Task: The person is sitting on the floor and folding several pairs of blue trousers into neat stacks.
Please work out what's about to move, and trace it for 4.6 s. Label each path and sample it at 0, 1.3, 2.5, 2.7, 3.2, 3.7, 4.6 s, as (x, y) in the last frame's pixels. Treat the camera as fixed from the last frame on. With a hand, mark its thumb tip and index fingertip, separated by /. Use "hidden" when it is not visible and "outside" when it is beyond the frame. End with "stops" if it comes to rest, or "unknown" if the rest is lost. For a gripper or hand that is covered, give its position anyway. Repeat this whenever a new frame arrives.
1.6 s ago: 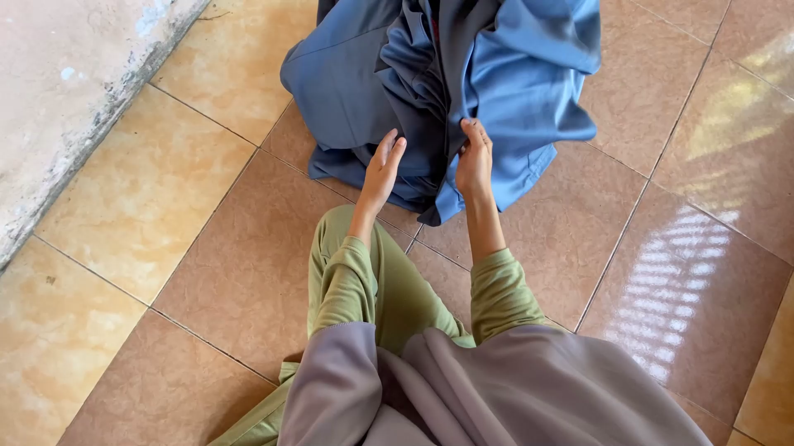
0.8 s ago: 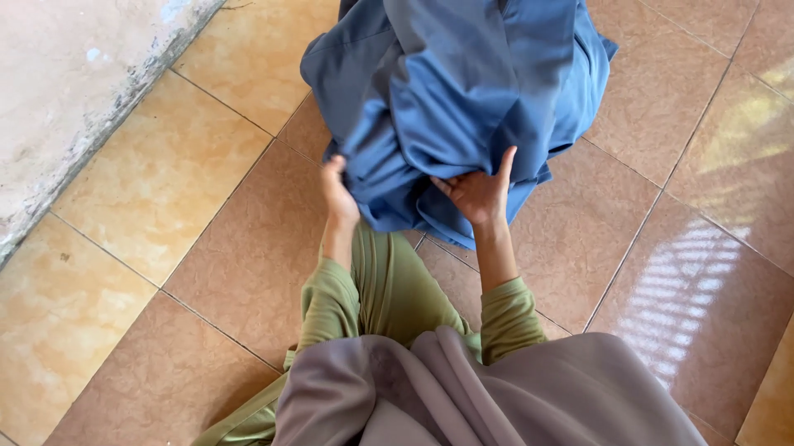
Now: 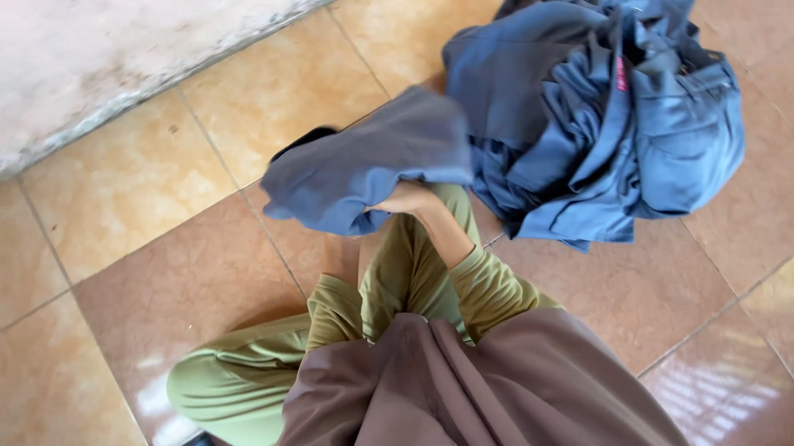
blue trousers: (366, 161) (265, 231) (295, 244) (304, 245) (284, 251) (288, 242) (244, 276)
left hand: (349, 187)/(367, 174) (215, 279)/(208, 279) (303, 242)/(266, 235) (282, 254)/(263, 240) (200, 312)/(202, 285) (257, 302)/(236, 309) (196, 264)/(190, 224)
right hand: (364, 200)/(364, 197) (345, 207)/(350, 209) (335, 277)/(324, 245) (340, 232)/(348, 208) (375, 199)/(353, 175) (341, 213)/(333, 186) (255, 235)/(208, 210)

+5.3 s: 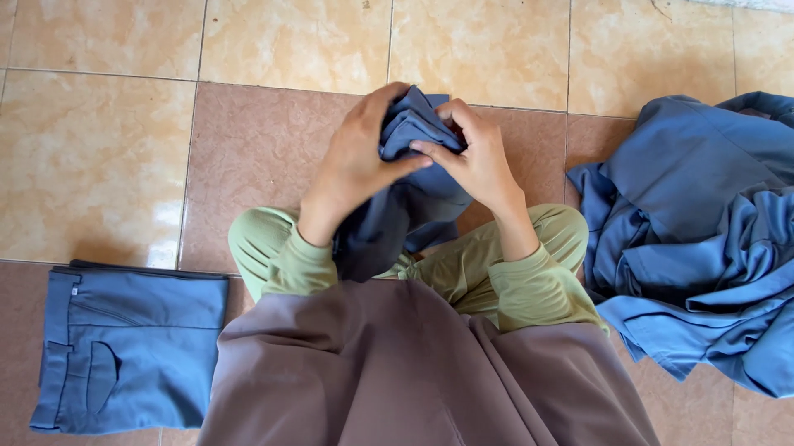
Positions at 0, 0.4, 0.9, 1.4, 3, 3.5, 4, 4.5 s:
blue trousers: (403, 180) (399, 191) (375, 181) (321, 195) (400, 62) (402, 139) (409, 130) (356, 144)
left hand: (425, 171)/(402, 83) (408, 169)/(391, 130) (347, 177)/(323, 143) (168, 220)/(183, 165) (112, 14)/outside (350, 204)/(338, 165) (340, 166)/(354, 144) (238, 137)/(242, 111)
right hand: (415, 149)/(438, 128) (411, 157)/(410, 123) (449, 191)/(432, 168) (398, 269)/(381, 257) (501, 125)/(510, 112) (408, 202)/(409, 200) (426, 185)/(434, 178) (426, 182)/(422, 164)

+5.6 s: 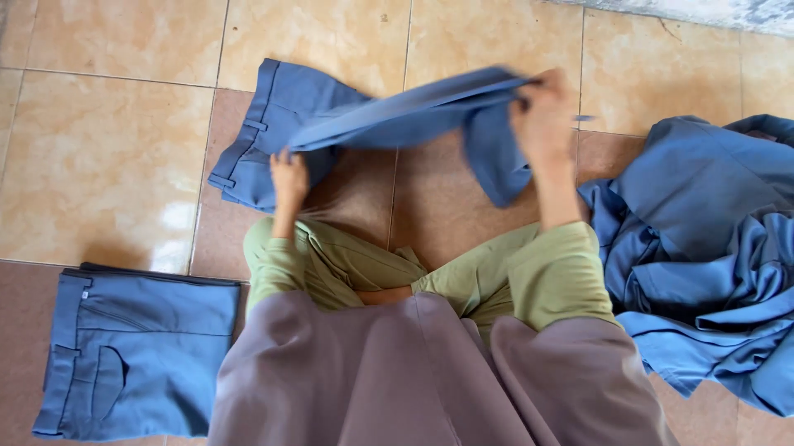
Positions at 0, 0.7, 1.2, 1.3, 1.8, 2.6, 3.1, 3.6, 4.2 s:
blue trousers: (372, 121) (388, 105) (334, 96) (333, 98) (325, 99) (302, 118) (292, 119) (290, 122) (313, 117)
left hand: (297, 157)/(290, 147) (259, 105)/(244, 92) (243, 162)/(210, 127) (296, 139)/(288, 131) (352, 160)/(354, 147) (307, 184)/(305, 188) (309, 191)/(310, 191) (309, 188)/(311, 188) (357, 199)/(352, 166)
right hand: (521, 105)/(516, 96) (536, 137)/(543, 133) (427, 183)/(424, 178) (423, 198)/(418, 184) (493, 182)/(521, 172) (468, 156)/(473, 147) (495, 167)/(497, 173) (485, 172)/(508, 169) (556, 181)/(564, 174)

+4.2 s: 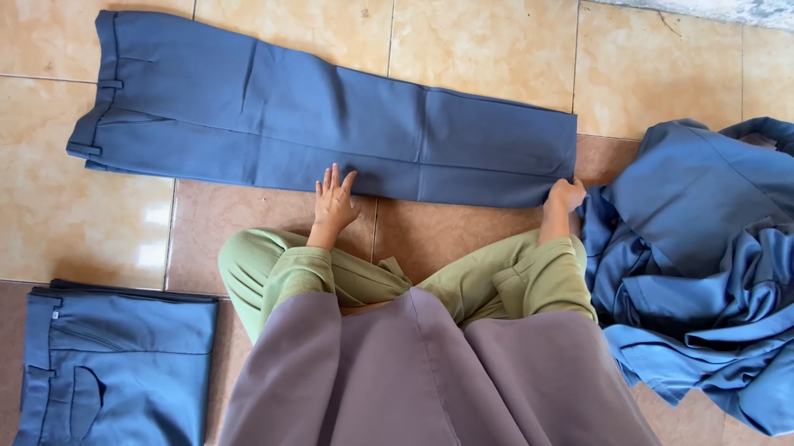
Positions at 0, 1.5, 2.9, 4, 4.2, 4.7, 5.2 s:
blue trousers: (310, 124) (288, 124) (329, 137) (361, 148) (360, 147) (398, 149) (395, 156)
left hand: (358, 207)/(352, 173) (398, 184)/(387, 166) (350, 171)/(348, 149) (384, 212)/(363, 179) (376, 200)/(371, 166) (409, 207)/(404, 175) (442, 182)/(425, 172)
right hand: (565, 183)/(573, 175) (434, 186)/(432, 174) (488, 177)/(502, 180) (510, 169)/(517, 164) (513, 165)/(520, 160) (559, 150)/(553, 143) (493, 166)/(492, 158)

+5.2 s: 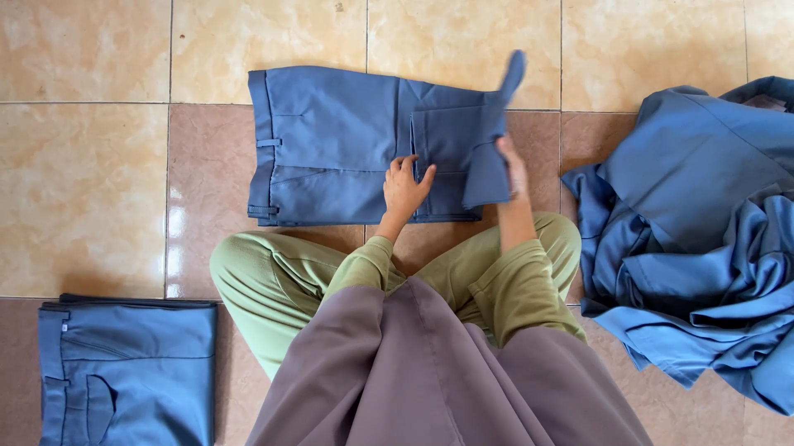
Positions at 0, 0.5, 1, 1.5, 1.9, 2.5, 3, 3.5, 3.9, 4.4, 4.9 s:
blue trousers: (385, 146) (367, 147) (351, 146) (367, 149) (424, 153) (400, 150) (404, 152) (493, 65) (399, 102) (400, 129) (399, 154)
left hand: (433, 168)/(417, 159) (417, 168)/(411, 160) (325, 153)/(310, 137) (352, 183)/(334, 165) (402, 172)/(389, 166) (331, 180)/(323, 175) (356, 178)/(329, 177) (343, 174)/(339, 177) (340, 169)/(343, 177) (331, 185)/(313, 170) (393, 186)/(375, 158)
right hand: (486, 148)/(485, 140) (429, 174)/(419, 155) (446, 163)/(453, 156) (453, 155)/(461, 151) (509, 157)/(513, 155) (463, 157)/(481, 155) (451, 158)/(468, 152) (495, 41)/(494, 13) (420, 163)/(395, 152) (419, 201)/(402, 188) (396, 166)/(410, 136)

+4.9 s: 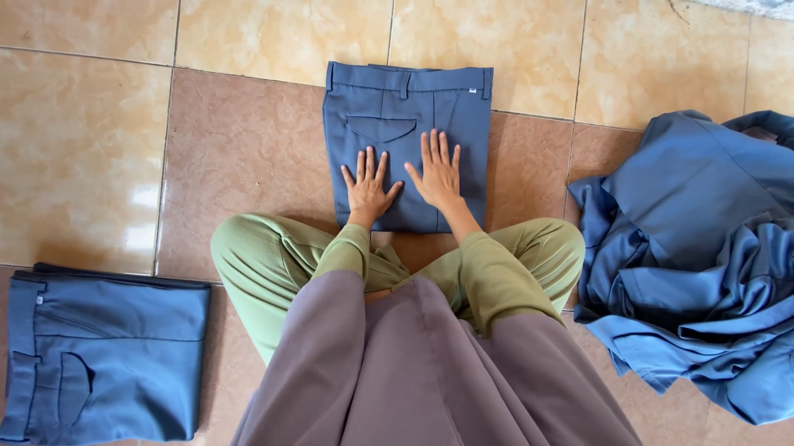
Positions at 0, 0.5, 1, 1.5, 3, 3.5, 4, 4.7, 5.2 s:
blue trousers: (408, 147) (408, 147) (419, 152) (406, 161) (140, 356) (143, 330) stops
left hand: (401, 183)/(385, 153) (336, 166)/(305, 149) (389, 160)/(368, 165) (354, 151)/(353, 156) (144, 403)/(158, 417) (127, 356)/(86, 383) (138, 337)/(104, 361) (133, 309)/(106, 329) (157, 198)/(124, 202)
right hand: (406, 163)/(423, 134) (468, 162)/(505, 141) (472, 156)/(476, 162) (461, 138)/(475, 137) (208, 281)/(205, 274) (162, 296)/(138, 275) (157, 338)/(129, 321) (156, 301)/(136, 283) (153, 206)/(135, 175)

